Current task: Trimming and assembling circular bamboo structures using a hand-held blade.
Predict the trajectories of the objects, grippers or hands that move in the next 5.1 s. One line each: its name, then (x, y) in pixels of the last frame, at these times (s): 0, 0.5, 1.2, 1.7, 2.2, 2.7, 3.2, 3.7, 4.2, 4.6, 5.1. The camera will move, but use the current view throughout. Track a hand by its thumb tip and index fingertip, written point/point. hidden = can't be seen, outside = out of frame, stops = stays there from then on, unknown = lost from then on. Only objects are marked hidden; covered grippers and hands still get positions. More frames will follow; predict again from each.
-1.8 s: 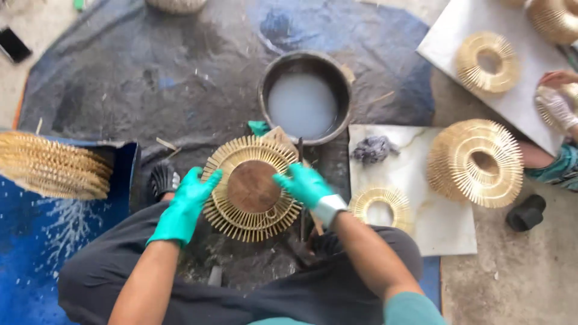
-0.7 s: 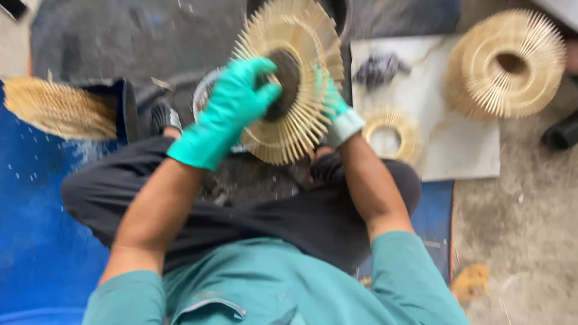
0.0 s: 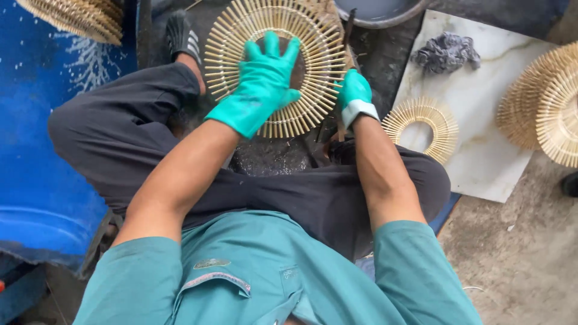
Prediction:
spoked bamboo ring: (275, 66) (276, 61) (262, 75) (261, 75) (262, 70) (262, 68) (263, 66) stops
round wooden disc: (278, 63) (280, 58) (265, 71) (262, 71) (264, 66) (264, 64) (265, 62) stops
long dark knife: (346, 68) (348, 104) (329, 147) (326, 143) stops
left hand: (291, 98)/(293, 38) (287, 90)/(289, 37) (279, 95)/(280, 43) (271, 96)/(279, 45) (280, 92)/(285, 47) (285, 89)/(286, 45) (276, 90)/(286, 45) (284, 90)/(290, 48) stops
right hand: (350, 70)/(340, 75) (363, 71)/(360, 66) (335, 139)/(337, 125) (324, 137)/(325, 124) (325, 135)/(326, 122) (325, 136)/(329, 122) (326, 134)/(327, 120) (324, 134)/(325, 122) (325, 135)/(329, 120) (325, 133)/(326, 121) (329, 133)/(331, 120)

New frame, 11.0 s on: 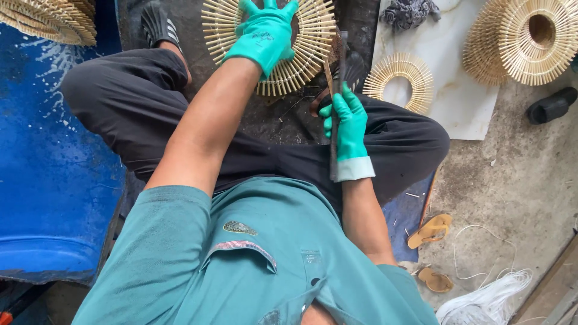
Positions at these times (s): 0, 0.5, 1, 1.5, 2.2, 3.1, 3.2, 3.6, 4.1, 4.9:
left hand: (285, 58)/outside (284, 59)/outside (287, 59)/(291, 3) (287, 58)/(290, 2) (281, 55)/(287, 1) (283, 56)/outside (283, 55)/outside (282, 52)/outside (276, 54)/outside (248, 58)/(268, 11)

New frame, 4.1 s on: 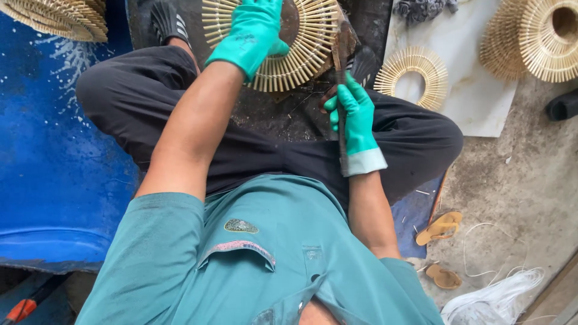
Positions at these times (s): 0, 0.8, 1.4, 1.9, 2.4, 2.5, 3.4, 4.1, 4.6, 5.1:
spoked bamboo ring: (271, 24) (271, 25) (279, 20) (292, 33) (310, 21) (308, 2) (435, 66) (437, 99) stops
round wooden disc: (273, 21) (277, 32) (283, 27) (334, 35) stops
long dark knife: (341, 101) (343, 100) (343, 98) (433, 23) outside hidden hidden (471, 10) (439, 62) (410, 85)
spoked bamboo ring: (54, 20) (54, 20) (54, 20) (54, 20) (54, 20) hidden hidden outside outside outside
left hand: (283, 49)/outside (255, 54)/(275, 5) (280, 52)/outside (248, 45)/(237, 38) (254, 37)/(256, 26) (265, 23)/(266, 9) (423, 29)/(410, 14) outside outside outside
right hand: (343, 90)/(342, 75) (344, 89)/(343, 76) (343, 87)/(343, 75) (378, 33)/(390, 12) (398, 1)/outside outside outside (467, 19)/(460, 21) (435, 52)/(427, 53) (413, 52)/(401, 47)

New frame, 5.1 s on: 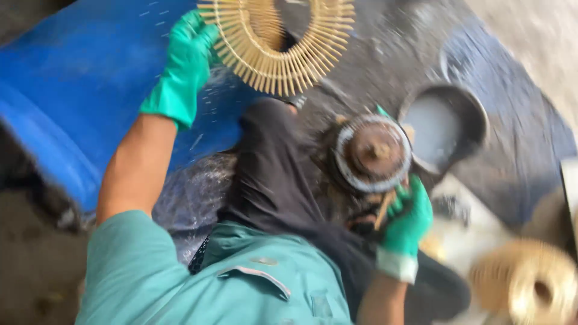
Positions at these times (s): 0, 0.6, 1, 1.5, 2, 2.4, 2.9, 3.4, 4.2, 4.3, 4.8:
long dark knife: (407, 210) (378, 216) (380, 230) (362, 203) (371, 204) (362, 202) (377, 219) (363, 207) (372, 205) (370, 206) (375, 208)
spoked bamboo ring: (275, 18) (381, 156) (379, 134) (377, 136) (371, 133) (367, 129) (366, 132) (355, 130) (371, 132) stops
left hand: (216, 28)/(219, 15) (332, 130)/(339, 121) (330, 112)/(335, 98) (334, 113)/(338, 100) (335, 118)/(338, 105) (329, 110)/(329, 95) (331, 118)/(333, 103) (322, 111)/(319, 97) (335, 123)/(337, 108) (332, 116)/(334, 103) (346, 132)/(346, 103)
right hand: (419, 187)/(411, 179) (399, 195)/(397, 193) (396, 214)/(410, 195) (369, 204)/(370, 180) (376, 200)/(380, 177) (368, 202)/(369, 178) (383, 209)/(388, 183) (369, 205)/(373, 185) (379, 202)/(378, 177) (374, 200)/(374, 176) (382, 207)/(379, 179)

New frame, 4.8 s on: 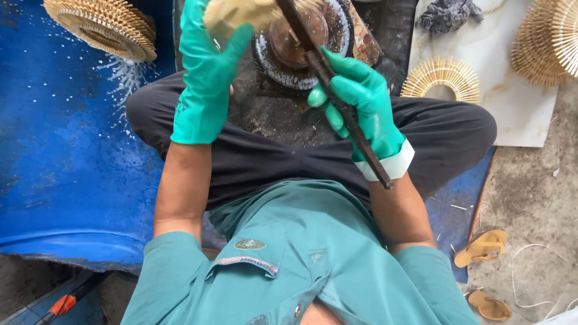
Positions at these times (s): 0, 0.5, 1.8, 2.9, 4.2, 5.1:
long dark knife: (332, 88) (318, 95) (326, 100) (327, 97) (332, 94) (375, 106)
spoked bamboo ring: (264, 5) (273, 7) (274, 14) (279, 14) (271, 14) (253, 18)
left hand: (250, 28)/outside (222, 22)/(207, 4) (228, 29)/(215, 14) (233, 26)/(221, 11) (246, 34)/(233, 13) (225, 29)/(210, 15)
right hand: (335, 82)/(321, 54) (323, 88)/(313, 60) (323, 88)/(310, 64) (327, 92)/(316, 70) (331, 87)/(316, 63) (369, 77)/(360, 53)

